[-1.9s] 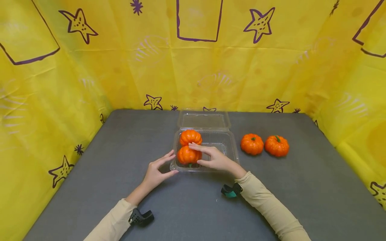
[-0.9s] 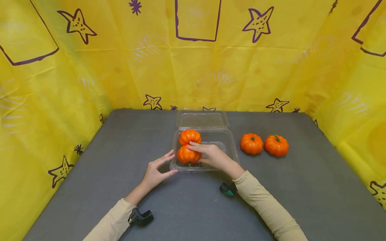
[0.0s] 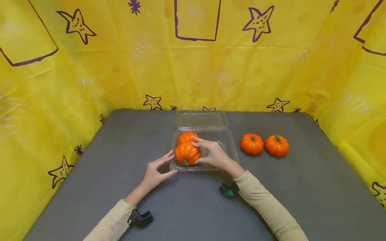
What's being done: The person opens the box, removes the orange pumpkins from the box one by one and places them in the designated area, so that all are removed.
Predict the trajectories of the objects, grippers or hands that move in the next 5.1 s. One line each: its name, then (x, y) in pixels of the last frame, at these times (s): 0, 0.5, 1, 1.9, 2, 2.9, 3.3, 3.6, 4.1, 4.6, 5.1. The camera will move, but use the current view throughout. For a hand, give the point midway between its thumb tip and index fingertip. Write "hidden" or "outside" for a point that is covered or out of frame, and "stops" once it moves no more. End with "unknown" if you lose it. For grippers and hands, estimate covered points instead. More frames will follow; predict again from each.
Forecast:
small orange pumpkin: (188, 153) (189, 152) (189, 153) (194, 152) (194, 152) (211, 150) (216, 152) (224, 155) (237, 157) (242, 157) (246, 158)
right hand: (191, 155) (194, 147) (193, 150) (195, 146) (195, 147) (214, 147) (220, 151) (228, 152) (243, 154) (247, 157) (252, 156)

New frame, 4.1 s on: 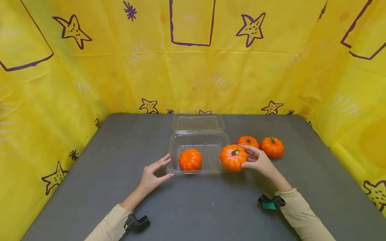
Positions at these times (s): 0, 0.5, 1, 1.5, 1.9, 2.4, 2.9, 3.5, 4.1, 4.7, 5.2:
small orange pumpkin: (233, 158) (238, 159) (242, 159) (246, 158) (249, 161) (252, 164) stops
right hand: (239, 155) (243, 158) (248, 158) (253, 157) (256, 160) (259, 164) (257, 165) (258, 164) (259, 161) (260, 147) (248, 143)

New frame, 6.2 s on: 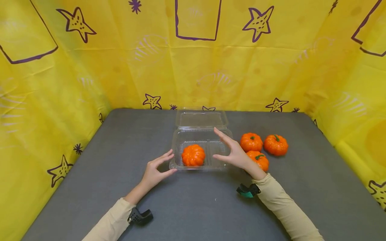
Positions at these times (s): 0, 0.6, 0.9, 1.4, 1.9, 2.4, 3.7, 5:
right hand: (212, 144) (204, 147) (199, 149) (196, 160) (195, 159) (194, 151) (192, 156) (195, 150)

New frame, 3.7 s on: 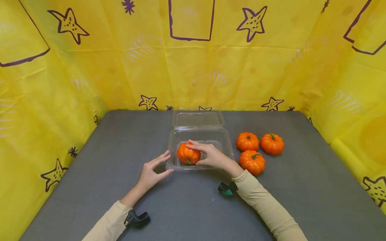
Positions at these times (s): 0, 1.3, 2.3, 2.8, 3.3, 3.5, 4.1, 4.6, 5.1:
small orange pumpkin: (189, 153) (190, 152) (195, 149) (210, 148) (227, 150) (233, 151) (248, 151) (261, 147) (270, 147)
right hand: (189, 156) (191, 151) (200, 148) (215, 147) (233, 150) (240, 151) (254, 149) (269, 148) (278, 148)

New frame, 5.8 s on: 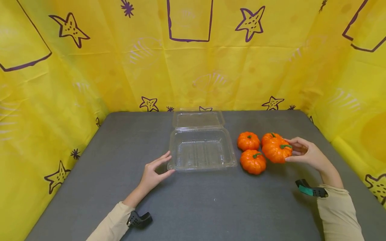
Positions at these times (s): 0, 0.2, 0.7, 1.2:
small orange pumpkin: (277, 150) (279, 152) (281, 158) (281, 162)
right hand: (287, 152) (288, 154) (290, 159) (288, 163)

